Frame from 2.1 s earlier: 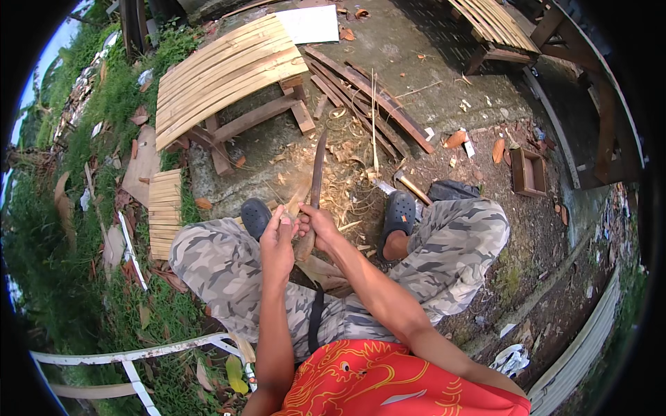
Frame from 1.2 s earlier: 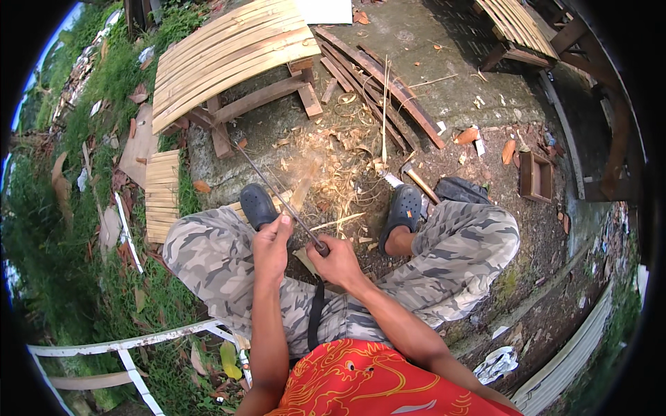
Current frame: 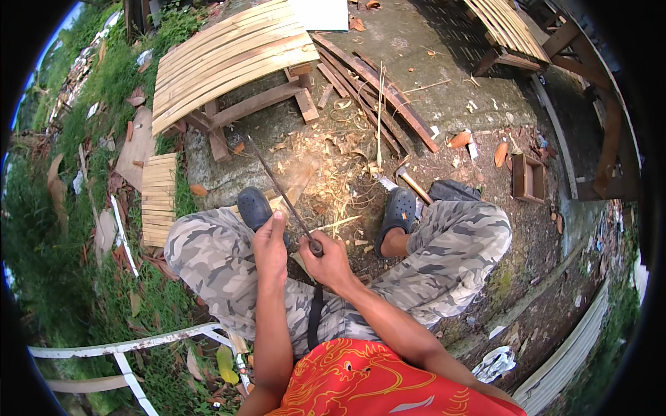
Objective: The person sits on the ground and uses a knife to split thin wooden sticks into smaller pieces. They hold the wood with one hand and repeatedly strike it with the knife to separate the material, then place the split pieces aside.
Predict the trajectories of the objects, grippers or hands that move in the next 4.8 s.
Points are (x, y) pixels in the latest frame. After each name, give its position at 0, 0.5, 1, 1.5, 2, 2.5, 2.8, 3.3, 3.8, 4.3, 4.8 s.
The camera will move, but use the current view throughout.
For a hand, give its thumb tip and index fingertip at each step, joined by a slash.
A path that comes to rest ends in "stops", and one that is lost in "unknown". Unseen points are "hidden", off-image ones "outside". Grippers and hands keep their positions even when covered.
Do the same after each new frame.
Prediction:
long machete knife: (283, 196) (276, 192) (306, 174) (282, 198) (272, 195) (278, 197) (298, 179) (278, 203) (264, 206) (294, 177) (277, 202)
left hand: (278, 215)/(289, 213) (277, 214)/(288, 212) (278, 215)/(288, 211) (281, 218)/(289, 215) (281, 221)/(287, 215) (286, 220)/(289, 216) (287, 221)/(290, 214) (283, 223)/(285, 214) (282, 223)/(288, 217) (287, 221)/(287, 214) (290, 225)/(290, 216)
right hand: (302, 240)/(308, 243) (304, 240)/(311, 244) (320, 231)/(326, 237) (308, 241)/(316, 247) (309, 241)/(316, 244) (314, 237)/(321, 241) (321, 236)/(326, 239) (312, 238)/(319, 243) (302, 245)/(308, 244) (311, 238)/(317, 244) (310, 240)/(318, 242)

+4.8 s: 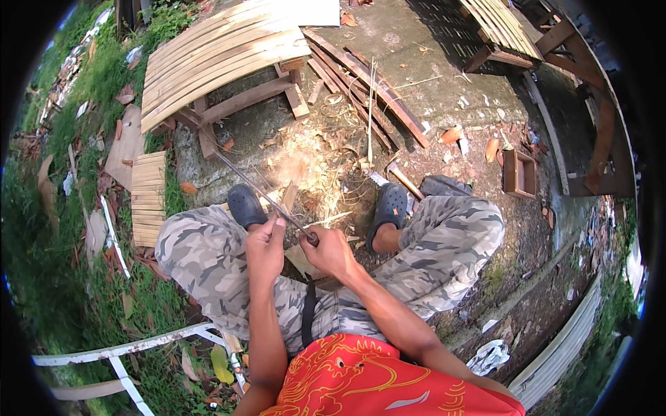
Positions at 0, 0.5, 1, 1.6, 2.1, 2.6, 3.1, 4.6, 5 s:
long machete knife: (267, 199) (274, 194) (285, 196) (281, 188) (286, 193) (284, 189) (274, 195) (245, 204) (262, 191)
thin bamboo strip: (288, 197) (288, 197) (286, 198) (281, 195) (280, 191) (276, 194) (280, 196) (279, 191) (272, 190)
left hand: (281, 221)/(281, 213) (279, 220)/(277, 211) (278, 221)/(282, 216) (268, 214)/(272, 209) (268, 213)/(273, 205) (260, 215)/(255, 200) (266, 214)/(261, 202) (256, 219)/(254, 209) (245, 219)/(245, 210)
right hand: (302, 237)/(310, 238) (300, 242)/(309, 248) (300, 241)/(307, 245) (298, 239)/(303, 242) (299, 239)/(308, 244) (297, 236)/(305, 240) (295, 239)/(302, 242) (280, 233)/(288, 237) (287, 226)/(289, 226)

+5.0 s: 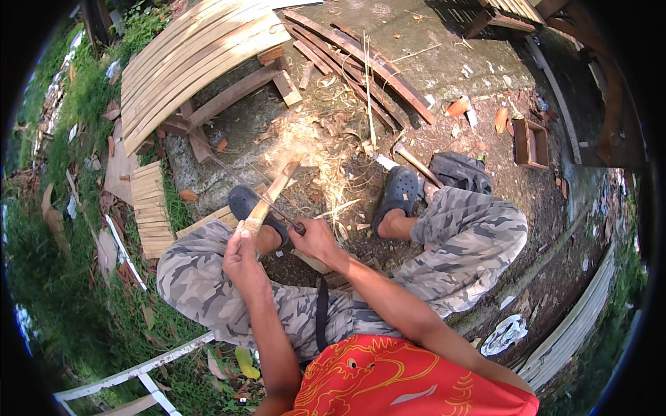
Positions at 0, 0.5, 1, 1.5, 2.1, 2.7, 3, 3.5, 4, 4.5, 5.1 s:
long machete knife: (260, 197) (252, 196) (304, 173) (297, 170) (257, 198) (267, 194) (286, 186) (284, 183) (320, 170) (315, 164) (251, 216)
thin bamboo strip: (270, 197) (265, 194) (261, 192) (257, 200) (257, 198) (254, 202) (257, 199) (260, 195) (261, 198) (265, 207) (270, 205)
left hand: (245, 233)/(244, 222) (236, 233)/(236, 223) (231, 232)/(233, 222) (231, 233)/(230, 223) (228, 234)/(229, 226) (225, 236)/(227, 228) (226, 235)/(228, 227) (227, 235)/(230, 227) (233, 233)/(234, 226) (254, 230)/(252, 217) (262, 231)/(255, 220)
right hand: (292, 230)/(294, 229) (291, 218)/(295, 216) (314, 195)/(320, 197) (309, 201)/(315, 201) (287, 225)/(292, 221) (300, 216)/(305, 212) (313, 210)/(319, 207) (316, 198)/(323, 199) (339, 201)/(346, 202) (330, 195)/(341, 195) (299, 240)/(304, 235)

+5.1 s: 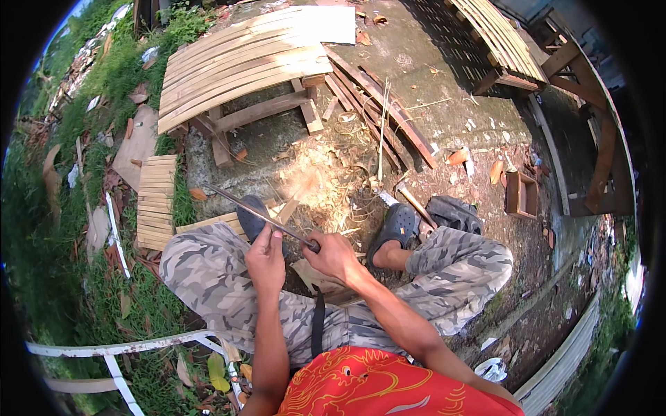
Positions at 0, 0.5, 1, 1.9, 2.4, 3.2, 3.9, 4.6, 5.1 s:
long machete knife: (266, 218) (258, 217) (275, 201) (320, 189) (333, 188) (310, 194) (276, 224) (293, 210) (329, 191)
thin bamboo strip: (287, 211) (291, 210) (291, 205) (288, 203) (296, 197) (305, 212) (304, 205) stops
left hand: (276, 232)/(269, 222) (277, 238)/(269, 224) (271, 240)/(264, 227) (258, 235)/(253, 222) (263, 234)/(257, 220) (285, 255)/(288, 240) (280, 257)/(283, 240) (274, 263)/(276, 244) (273, 263)/(276, 247)
right hand: (306, 248)/(311, 245) (303, 243)/(307, 242) (307, 232)/(311, 232) (335, 215)/(341, 217) (349, 215)/(349, 217) (325, 228)/(331, 229) (323, 234)/(324, 230) (331, 222)/(336, 221) (342, 206)/(351, 208)

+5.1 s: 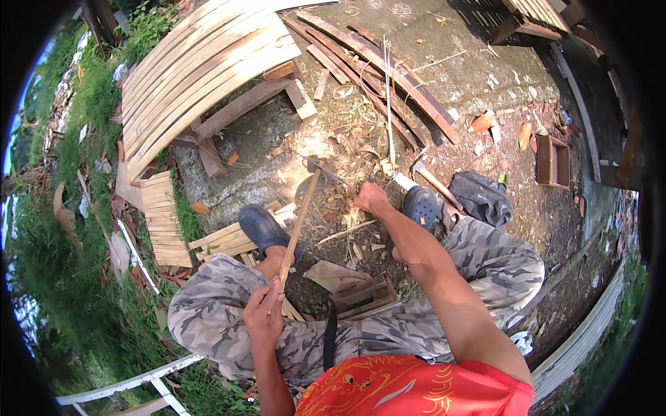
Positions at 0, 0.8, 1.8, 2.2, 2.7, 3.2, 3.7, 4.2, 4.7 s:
long machete knife: (337, 179) (354, 182) (354, 208) (333, 196) (311, 184) (301, 150) (313, 154) (301, 175) (300, 182)
thin bamboo strip: (299, 225) (290, 222) (251, 242) (246, 242) (230, 209) (210, 218) (223, 225) stops
left hand: (277, 296)/(276, 282) (267, 255)/(252, 248) (223, 255)/(218, 244) (198, 234)/(220, 236) (184, 183)/(195, 186) (180, 201)/(200, 200) (185, 216)/(206, 214) (185, 222)/(204, 219) (184, 224)/(201, 221)
right hand: (353, 195)/(364, 194) (371, 207)/(378, 209) (376, 225)/(385, 222) (355, 226)/(368, 219) (326, 212)/(340, 217) (310, 191)/(320, 198) (317, 195)/(323, 202) (315, 203)/(320, 208) (317, 209)/(325, 207)

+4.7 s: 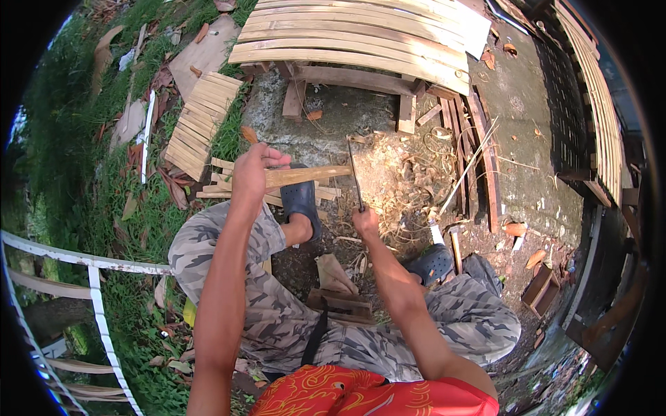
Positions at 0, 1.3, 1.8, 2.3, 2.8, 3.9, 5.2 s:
long machete knife: (355, 176) (361, 172) (356, 177) (346, 176) (331, 188) (359, 185) (360, 190)
thin bamboo strip: (297, 175) (308, 173) (288, 184) (293, 184) (299, 184) (301, 182) (334, 187)
left hand: (262, 143)/(277, 152) (265, 133)/(279, 162) (253, 153)/(263, 181) (240, 165)/(250, 189) (238, 165)/(248, 190) (243, 160)/(250, 182) (315, 167)/(314, 194)
right hand: (354, 208)/(360, 211) (358, 206)/(362, 218) (361, 206)/(365, 214) (352, 205)/(357, 207) (354, 215)/(358, 217) (359, 219)/(363, 222) (360, 216)/(364, 226)

